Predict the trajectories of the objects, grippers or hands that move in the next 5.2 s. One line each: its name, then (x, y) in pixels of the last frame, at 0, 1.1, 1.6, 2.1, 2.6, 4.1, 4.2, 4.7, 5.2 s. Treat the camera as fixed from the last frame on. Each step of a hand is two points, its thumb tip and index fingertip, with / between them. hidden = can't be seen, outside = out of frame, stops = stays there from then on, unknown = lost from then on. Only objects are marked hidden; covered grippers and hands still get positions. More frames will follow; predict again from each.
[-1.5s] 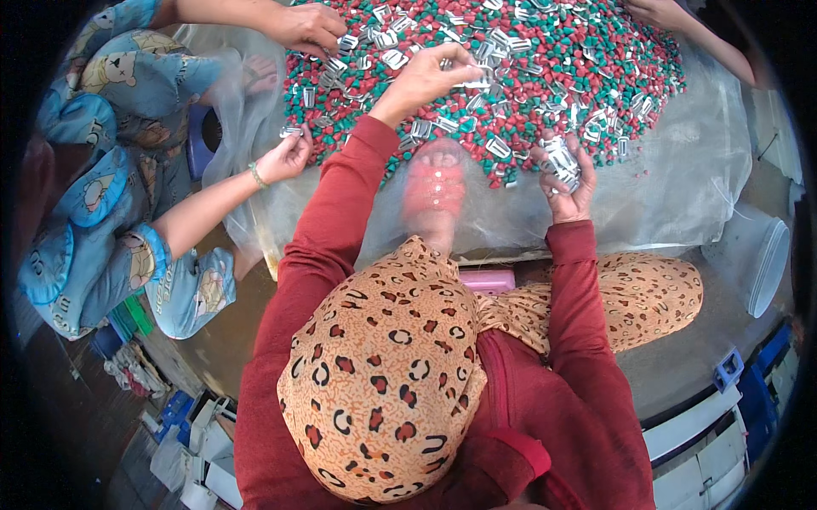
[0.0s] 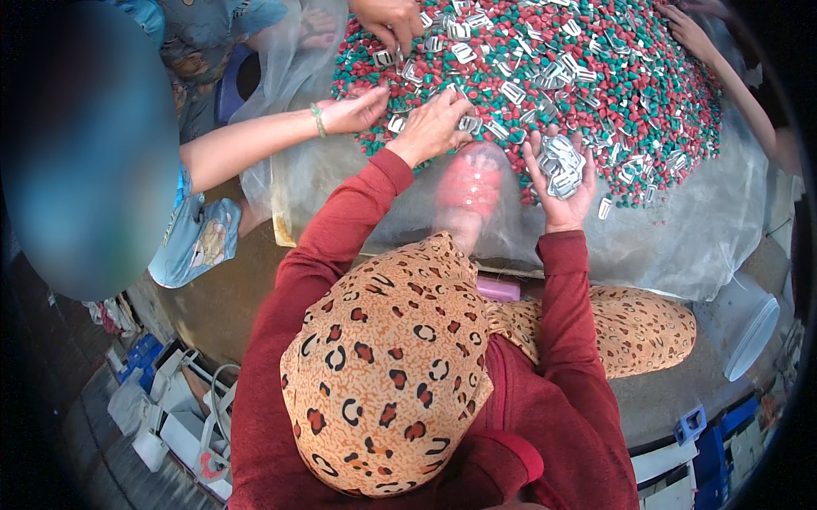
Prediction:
bunch of silver metal clips: (560, 166) (560, 125) hidden hidden hidden hidden hidden hidden hidden
bunch of silver metal clips: hidden hidden hidden hidden hidden hidden hidden (480, 99) (513, 100)
small bunch of silver metal clips: hidden hidden hidden hidden hidden hidden hidden (358, 118) (382, 73)
left hand: (469, 131)/(471, 111) (565, 141)/(577, 109) (443, 101)/(442, 82) (441, 133)/(424, 110) (433, 103)/(426, 81) (390, 103)/(373, 86) (390, 103)/(377, 97) (349, 113)/(358, 99) (396, 80)/(385, 73)
right hand: (591, 152)/(579, 132) (573, 99)/(556, 83) unknown

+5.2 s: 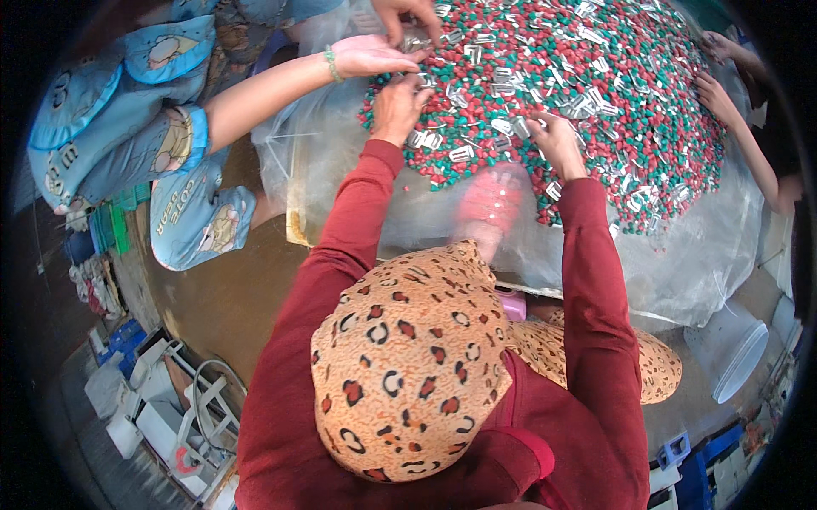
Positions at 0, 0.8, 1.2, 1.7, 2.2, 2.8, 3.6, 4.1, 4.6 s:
bunch of silver metal clips: (539, 126) (511, 120) (554, 143) (528, 138) (540, 162) (539, 167) (498, 184) (506, 206) (500, 213)
small bunch of silver metal clips: (419, 84) (382, 127) (410, 93) (413, 126) (430, 98) (426, 107) (417, 125) (440, 112) (418, 110)
left hand: (432, 92)/(422, 85) (387, 108)/(390, 105) (427, 91)/(425, 89) (402, 93)/(426, 86) (450, 116)/(444, 100) (434, 91)/(423, 85) (397, 96)/(421, 90) (439, 108)/(433, 91) (414, 105)/(408, 102)
right hand: (529, 122)/(532, 113) (503, 125)/(511, 133) (565, 127)/(549, 121) (530, 133)/(526, 117) (549, 141)/(534, 137) (541, 145)/(527, 128) (519, 147)/(475, 145) (515, 175)/(480, 172) (513, 179)/(477, 174)

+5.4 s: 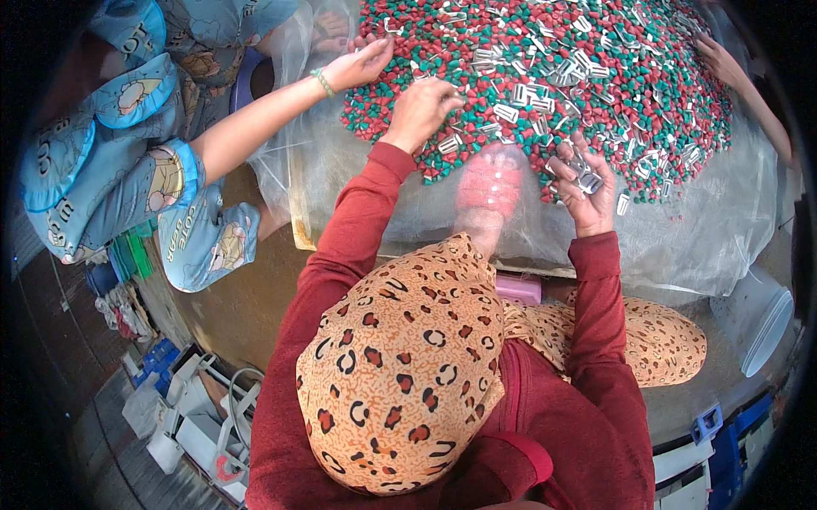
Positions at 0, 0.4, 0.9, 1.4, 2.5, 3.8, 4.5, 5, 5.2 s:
bunch of silver metal clips: (583, 176) (543, 170) (550, 170) (537, 183) (528, 184) (519, 189) (616, 206) (610, 212) (597, 213)
left hand: (457, 99)/(456, 89) (492, 112)/(497, 103) (418, 95)/(415, 89) (378, 130)/(370, 118) (416, 124)/(406, 122) (422, 108)/(420, 105) (548, 81)/(570, 66) (534, 68)/(538, 48) (556, 88)/(556, 70)
right hand: (590, 156)/(576, 138) (559, 138)/(529, 121) (553, 164)/(546, 139) (544, 169)/(520, 145) (535, 156)/(509, 147) (530, 168)/(503, 151) (633, 178)/(619, 182) (612, 207)/(616, 193) (599, 206)/(598, 191)

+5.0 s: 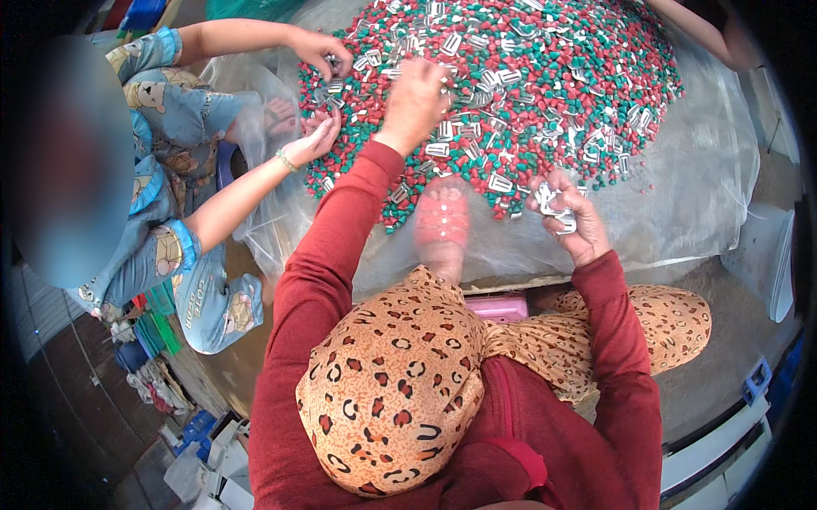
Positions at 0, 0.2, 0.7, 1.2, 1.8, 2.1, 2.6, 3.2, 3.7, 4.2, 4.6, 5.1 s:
bunch of silver metal clips: (555, 208) (541, 214) (518, 205) (480, 164) hidden hidden hidden hidden hidden hidden hidden hidden
bunch of silver metal clips: hidden hidden hidden hidden hidden hidden hidden hidden hidden hidden (396, 107) (423, 155)
small bunch of silver metal clips: hidden hidden hidden hidden hidden hidden hidden hidden (514, 173) (522, 145) (528, 122) (490, 155)
left hand: (453, 97)/(448, 77) (485, 107)/(479, 90) (459, 136)/(462, 121) (471, 153)/(479, 135) (391, 123)/(391, 107) (386, 108)/(385, 88) (421, 125)/(418, 102) (393, 98)/(390, 83) (488, 161)/(492, 150) (491, 158)/(494, 145) (383, 94)/(400, 91) (434, 159)/(424, 147)
right hand: (556, 202)/(557, 187) (540, 206)/(537, 191) (528, 192)/(512, 169) (490, 127)/(469, 126) unknown

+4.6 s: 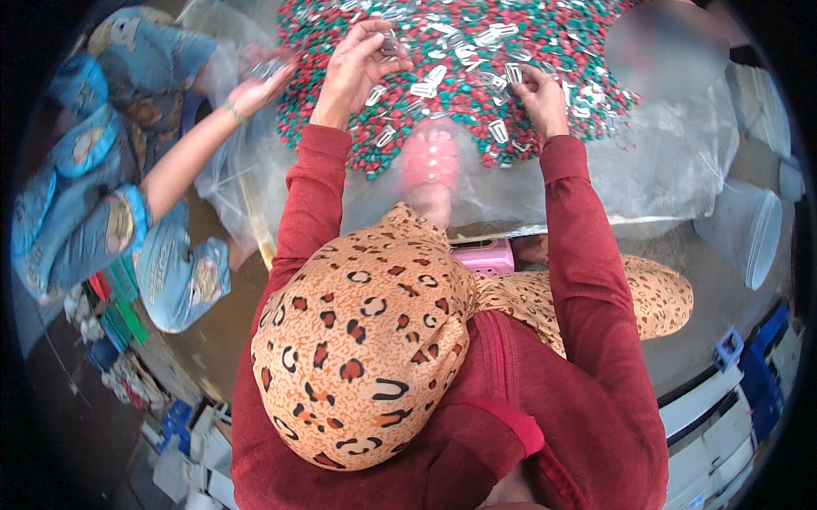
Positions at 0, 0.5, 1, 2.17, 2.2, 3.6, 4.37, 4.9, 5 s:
bunch of silver metal clips: (388, 45) (407, 100) hidden (443, 55) (431, 53) hidden hidden hidden hidden
small bunch of silver metal clips: (516, 74) (478, 102) (523, 101) (522, 82) (526, 83) hidden (496, 86) (529, 112) (527, 111)
left hand: (377, 31)/(394, 30) (419, 104)/(408, 92) (447, 92)/(452, 74) (451, 67)/(443, 60) (446, 63)/(441, 58) (392, 101)/(378, 62) (445, 74)/(445, 68) (447, 109)/(459, 90) (465, 114)/(472, 101)
right hand: (518, 86)/(520, 67) (478, 102)/(478, 100) (520, 100)/(524, 86) (522, 74)/(526, 70) (528, 72)/(530, 69) (517, 149)/(526, 103) (496, 88)/(487, 84) (529, 105)/(529, 98) (525, 104)/(525, 92)

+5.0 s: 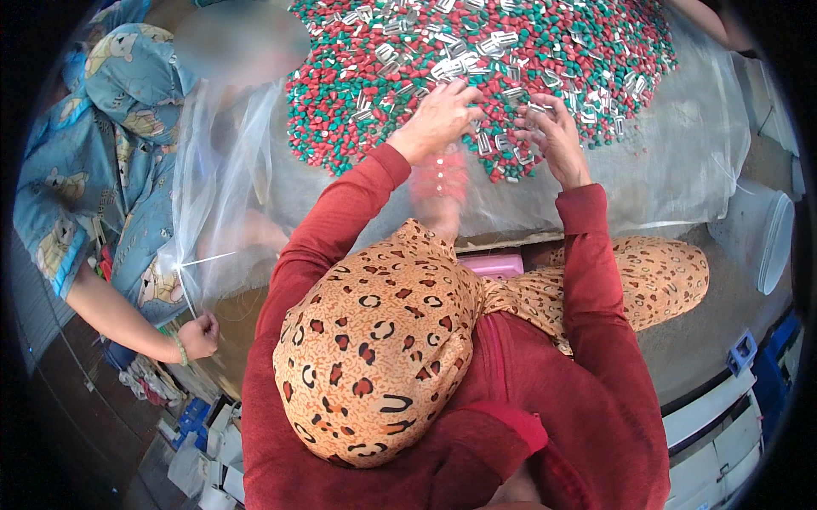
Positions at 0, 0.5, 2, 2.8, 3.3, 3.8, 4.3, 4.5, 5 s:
bunch of silver metal clips: hidden (424, 112) (386, 122) (361, 131) (400, 147) (372, 132) (419, 139) (415, 113) hidden
small bunch of silver metal clips: (535, 119) hidden hidden hidden (490, 112) (503, 122) hidden hidden hidden
left hand: (473, 123)/(480, 110) (445, 119)/(435, 107) (385, 118)/(386, 106) (354, 123)/(360, 117) (407, 154)/(400, 137) (364, 122)/(387, 117) (416, 112)/(434, 112) (401, 81)/(411, 83) unknown
right hand: (532, 112)/(532, 99) (510, 132)/(515, 130) (489, 155)/(491, 139) (461, 118)/(465, 90) (483, 101)/(477, 96) (502, 104)/(492, 102) (423, 143)/(414, 115) (474, 129)/(467, 109) (528, 162)/(524, 138)

